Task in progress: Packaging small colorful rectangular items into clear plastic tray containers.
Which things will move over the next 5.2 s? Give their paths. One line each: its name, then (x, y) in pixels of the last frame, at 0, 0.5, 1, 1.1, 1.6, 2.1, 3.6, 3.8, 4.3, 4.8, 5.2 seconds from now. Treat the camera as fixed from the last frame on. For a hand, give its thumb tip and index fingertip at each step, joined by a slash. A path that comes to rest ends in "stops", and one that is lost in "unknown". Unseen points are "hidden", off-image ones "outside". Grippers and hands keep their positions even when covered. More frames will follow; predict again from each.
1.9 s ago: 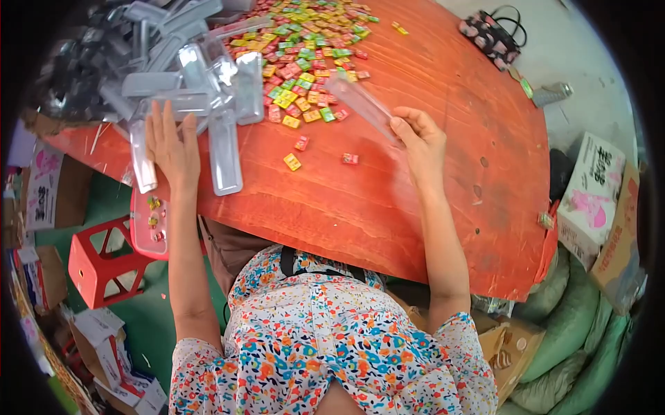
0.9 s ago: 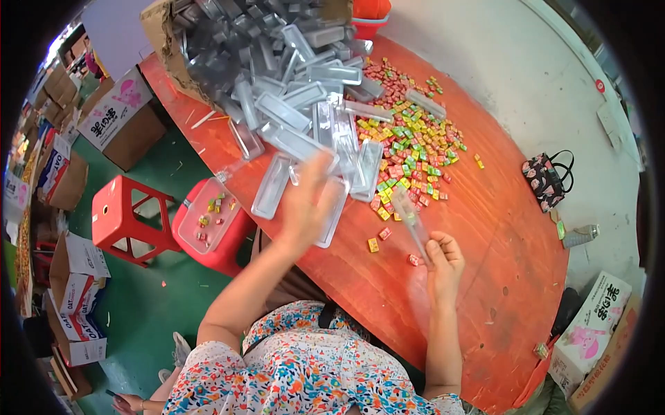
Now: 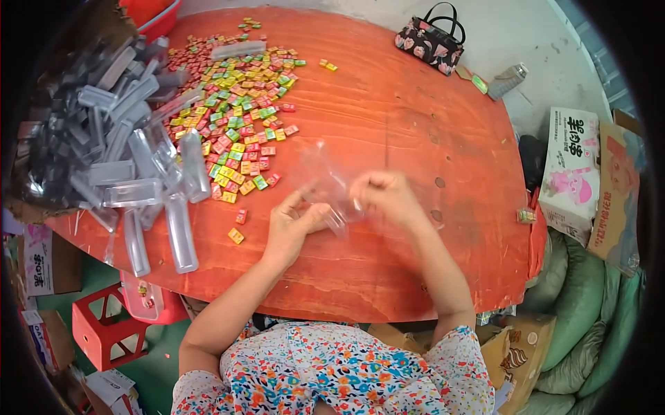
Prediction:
stack of clear plastic trays: (324, 205) (328, 170) (326, 177) (330, 171) (324, 165) (325, 168) (308, 179) hidden hidden hidden hidden
stack of clear plastic trays: (164, 158) (164, 158) (164, 158) (164, 158) (164, 158) (164, 158) (164, 158) (164, 158) (167, 168) (201, 205) (261, 218)
single clear plastic tray: hidden hidden (358, 116) (368, 95) (373, 93) stops
left hand: (326, 211)/(320, 182) (338, 177)/(336, 159) (334, 178)/(331, 160) (337, 171)/(331, 153) (330, 164)/(322, 149) (331, 168)/(322, 151) (311, 175)/(304, 163) (320, 218)/(311, 188) (199, 235)/(185, 236) (197, 216)/(197, 189) (278, 241)/(266, 198)
right hand: (349, 193)/(347, 196) (346, 187)/(344, 188) (370, 130)/(375, 134) (377, 107)/(385, 110) (351, 149)/(348, 151) (342, 161)/(341, 155) (326, 186)/(326, 178) (365, 144)/(370, 140) (177, 188)/(184, 151) (225, 239)/(224, 209) (288, 255)/(286, 245)

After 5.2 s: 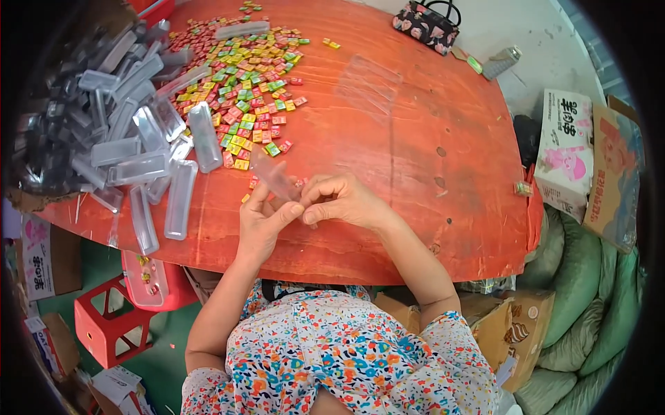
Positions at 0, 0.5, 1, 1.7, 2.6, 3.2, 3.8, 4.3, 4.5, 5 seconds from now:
stack of clear plastic trays: (279, 181) (302, 186) (298, 180) (301, 181) (303, 194) (281, 207) hidden hidden hidden hidden
thick stack of clear plastic trays: (205, 137) (205, 137) (205, 137) (205, 137) (205, 137) (205, 137) (205, 137) (205, 137) (204, 133) (220, 206)
left hand: (294, 203)/(280, 164) (315, 203)/(299, 164) (310, 187)/(295, 160) (312, 188)/(299, 163) (311, 197)/(301, 173) (295, 208)/(284, 180) (265, 210)/(263, 194) (222, 204)/(216, 198) (220, 216)/(216, 209) (234, 212)/(221, 186)
right hand: (304, 218)/(301, 209) (325, 204)/(326, 205) (329, 184)/(330, 173) (359, 153)/(367, 144) (338, 192)/(343, 181) (348, 187)/(358, 180) (356, 224)/(360, 220) (238, 167)/(249, 137) (201, 151)/(220, 110) (240, 228)/(238, 204)

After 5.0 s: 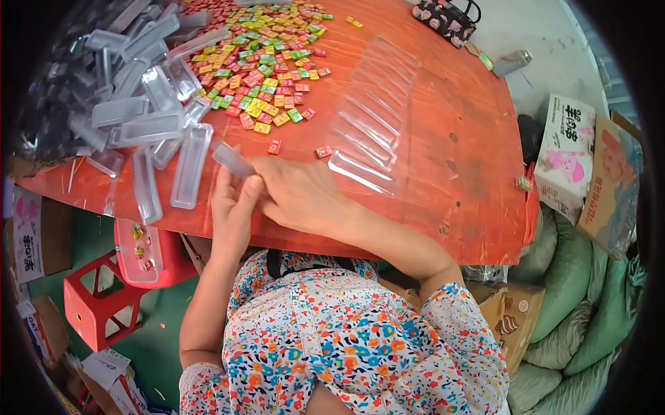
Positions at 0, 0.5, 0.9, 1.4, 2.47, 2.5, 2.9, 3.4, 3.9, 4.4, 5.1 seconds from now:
thick stack of clear plastic trays: (239, 168) (308, 208) (300, 195) (319, 205) (335, 188) (344, 185) (379, 135) (399, 121) (402, 118) (401, 122) (399, 129)
single clear plastic tray: hidden hidden hidden hidden hidden hidden (427, 133) (440, 80) stops
left hand: (254, 175)/(238, 149) (323, 229)/(306, 173) (317, 213)/(306, 169) (334, 232)/(321, 182) (349, 213)/(335, 162) (358, 213)/(346, 163) (390, 156)/(386, 133) (410, 128)/(396, 106) (413, 126)/(403, 109) (411, 131)/(399, 110) (410, 133)/(399, 121)
right hand: (257, 194)/(258, 167) (328, 239)/(325, 233) (368, 205)/(372, 206) (336, 247)/(337, 236) (354, 242)/(361, 218) (353, 241)/(358, 219) (426, 149)/(425, 151) (431, 104)/(431, 104) (435, 120)/(436, 123) (419, 128)/(415, 126) (445, 112)/(449, 116)

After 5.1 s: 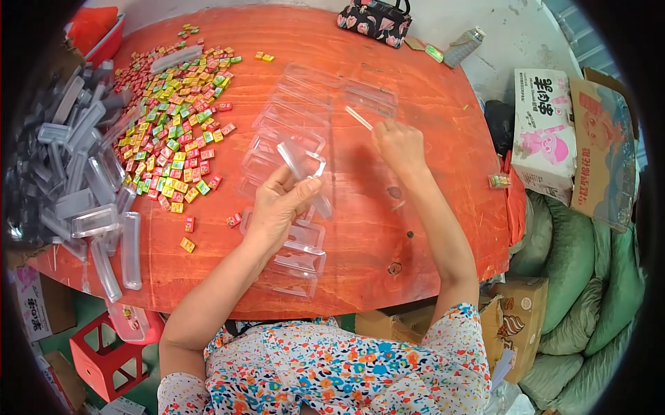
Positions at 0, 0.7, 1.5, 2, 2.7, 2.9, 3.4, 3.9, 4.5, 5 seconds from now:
thick stack of clear plastic trays: (304, 176) (306, 183) (320, 194) (308, 200) (300, 209) (300, 207) (318, 214) (304, 209) (322, 221) (310, 225)
left hand: (315, 178)/(310, 163) (318, 188)/(312, 164) (326, 200)/(320, 172) (319, 207)/(313, 180) (311, 216)/(305, 189) (313, 210)/(306, 188) (320, 223)/(331, 200) (314, 212)/(308, 188) (325, 231)/(325, 196) (316, 231)/(307, 198)
right hand: (378, 130)/(384, 133) (342, 177)/(345, 182) (340, 201)/(339, 205) (337, 203)/(339, 195) (373, 184)/(377, 191) (354, 192)/(362, 193) (331, 223)/(330, 236) (369, 188)/(371, 181) (333, 239)/(329, 243) (342, 221)/(348, 212)

